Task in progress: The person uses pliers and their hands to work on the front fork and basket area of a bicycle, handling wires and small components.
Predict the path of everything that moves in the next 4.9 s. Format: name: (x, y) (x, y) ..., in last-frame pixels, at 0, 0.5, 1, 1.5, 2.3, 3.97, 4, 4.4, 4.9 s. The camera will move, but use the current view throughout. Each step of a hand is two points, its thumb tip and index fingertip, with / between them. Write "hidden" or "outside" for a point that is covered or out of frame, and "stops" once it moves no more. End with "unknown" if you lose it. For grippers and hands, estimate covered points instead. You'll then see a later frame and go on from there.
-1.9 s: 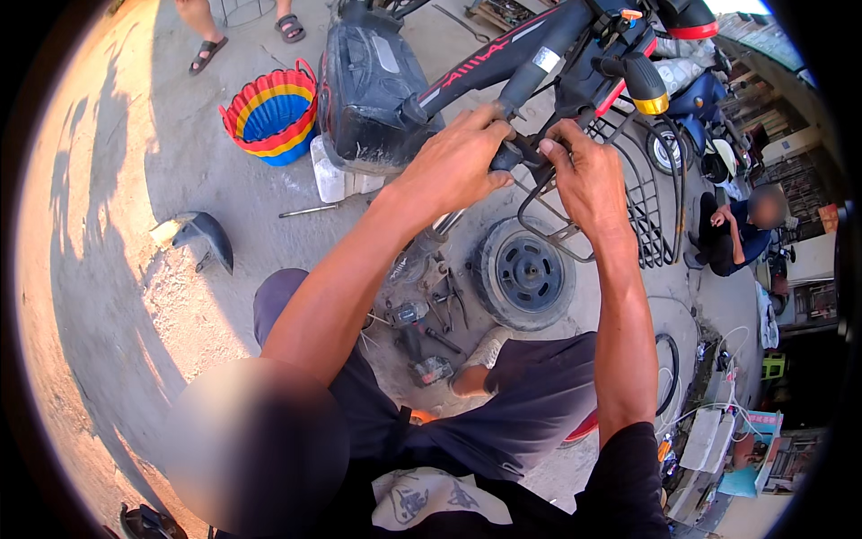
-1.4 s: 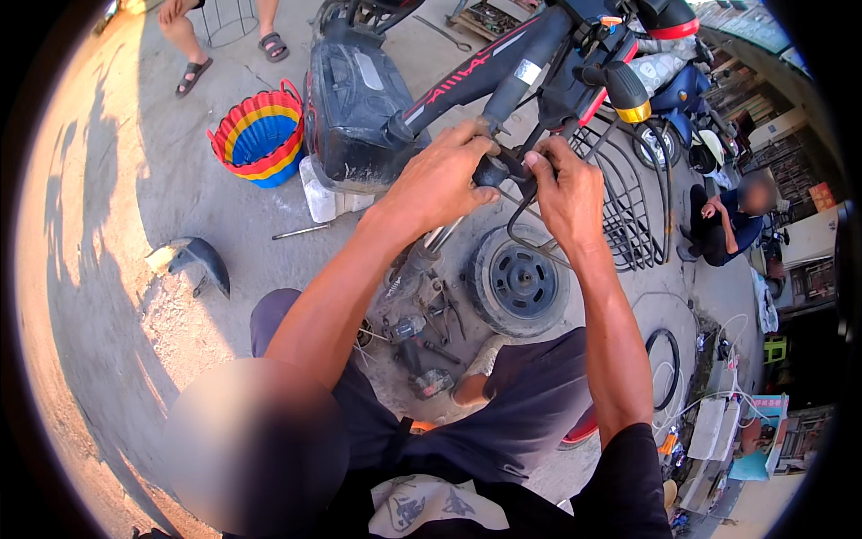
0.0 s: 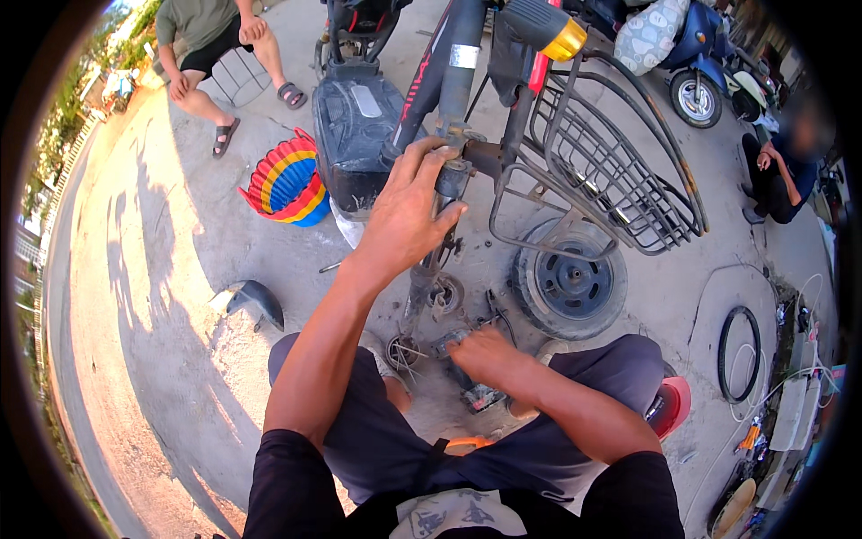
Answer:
L-shaped metal hex key: hidden hidden hidden hidden hidden (482, 303) (481, 290) (491, 268) (488, 231)
left hand: (460, 209)/(456, 153) (454, 202)/(448, 150) (457, 205)/(451, 150) (463, 245)/(476, 224) (523, 446)/(523, 457) (444, 214)/(429, 217) (439, 213)/(423, 213) (481, 280)/(478, 261) (487, 232)/(486, 234)
right hand: (462, 357)/(459, 351) (463, 365)/(460, 361) (464, 365)/(462, 362) (465, 364)/(461, 358) (465, 368)/(460, 362) (464, 317)/(467, 307) (468, 306)/(470, 300) (521, 255)/(514, 251) (485, 257)/(471, 277)

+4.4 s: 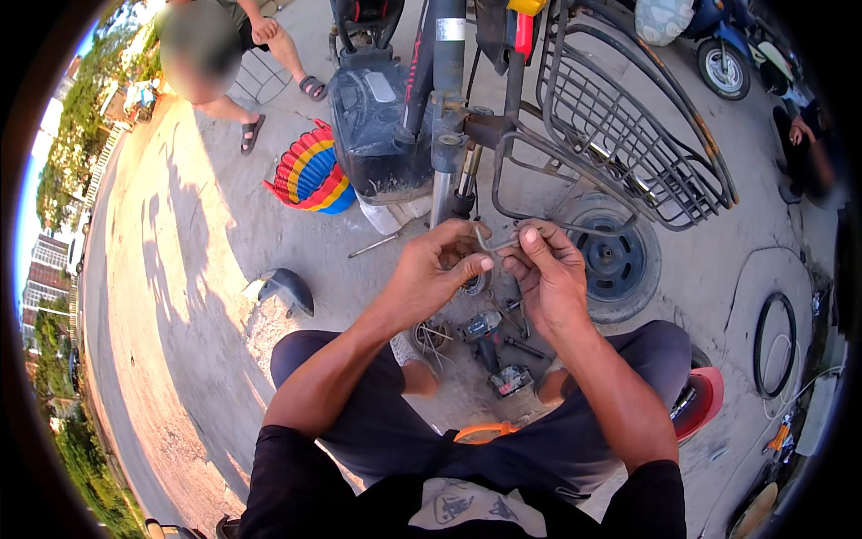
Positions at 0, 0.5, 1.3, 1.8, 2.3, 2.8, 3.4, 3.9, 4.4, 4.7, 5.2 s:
L-shaped metal hex key: (498, 247) (494, 208) (497, 169) (497, 168) (496, 168) (498, 168) (497, 168) (498, 168) (504, 169) (499, 168) hidden
left hand: (488, 259)/(486, 239) (490, 209)/(492, 211) (479, 174)/(496, 198) (486, 175)/(491, 204) stops
right hand: (529, 232)/(522, 229) (492, 235)/(480, 257) (480, 198)/(465, 226) (492, 200)/(470, 221) (491, 201)/(477, 233) unknown

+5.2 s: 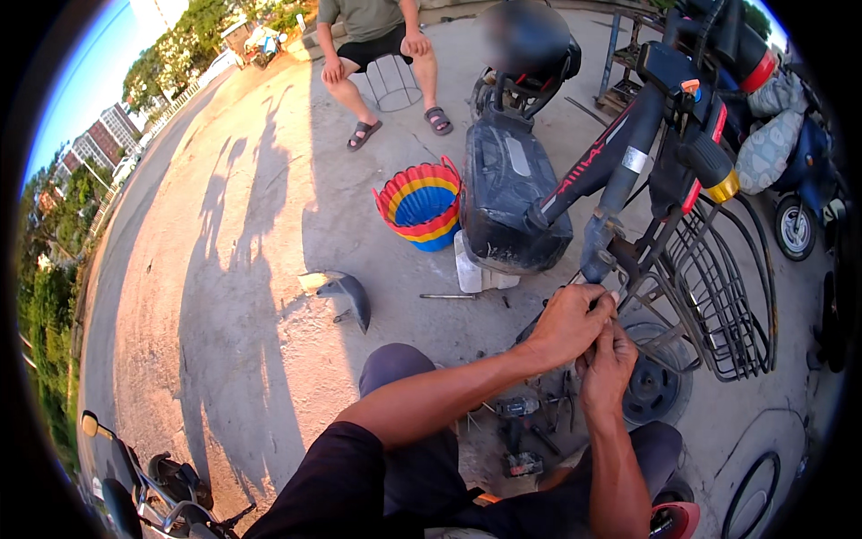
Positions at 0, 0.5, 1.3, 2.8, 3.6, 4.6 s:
L-shaped metal hex key: hidden hidden hidden (594, 388) (588, 387) (607, 374)
left hand: (615, 297)/(602, 313) (520, 394)/(501, 387) (527, 385)/(518, 381) (605, 375)/(569, 386) (457, 408)/(447, 401) (428, 374)/(426, 374)
right hand: (609, 318)/(588, 333) (508, 417)/(512, 420) (544, 396)/(544, 392) (594, 392)/(585, 387) (589, 395)/(586, 390) (612, 396)/(605, 387)

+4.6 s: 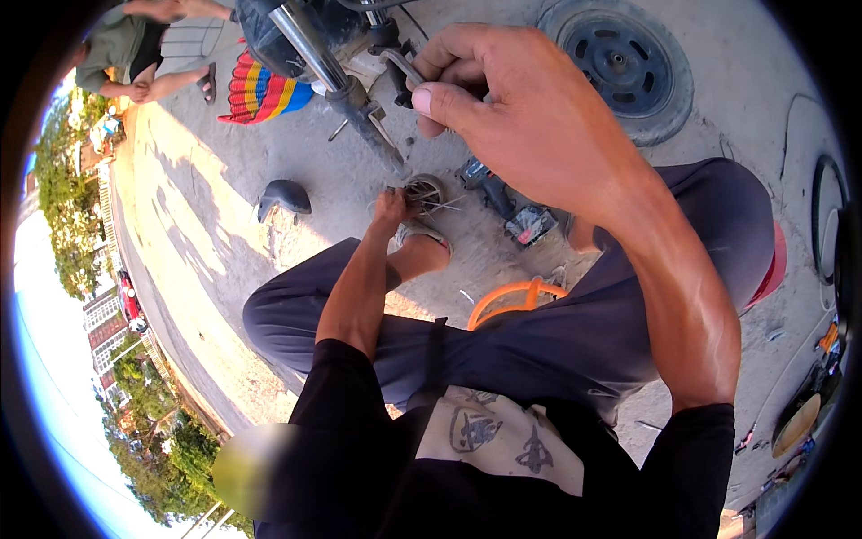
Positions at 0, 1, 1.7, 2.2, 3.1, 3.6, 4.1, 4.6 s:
L-shaped metal hex key: (409, 73) (439, 89) (454, 84) (465, 86) (413, 76) (373, 51) outside outside
left hand: (403, 193)/(404, 193) (434, 204)/(423, 191) (416, 191)/(413, 187) (446, 196)/(447, 193) (421, 180)/(413, 184) (354, 60)/(340, 27) outside outside
right hand: (443, 95)/(443, 88) (438, 105)/(443, 94) (454, 103)/(459, 93) (469, 108)/(475, 98) (406, 89)/(408, 90) (377, 55)/(378, 80) (341, 9)/(342, 34) outside/(348, 25)

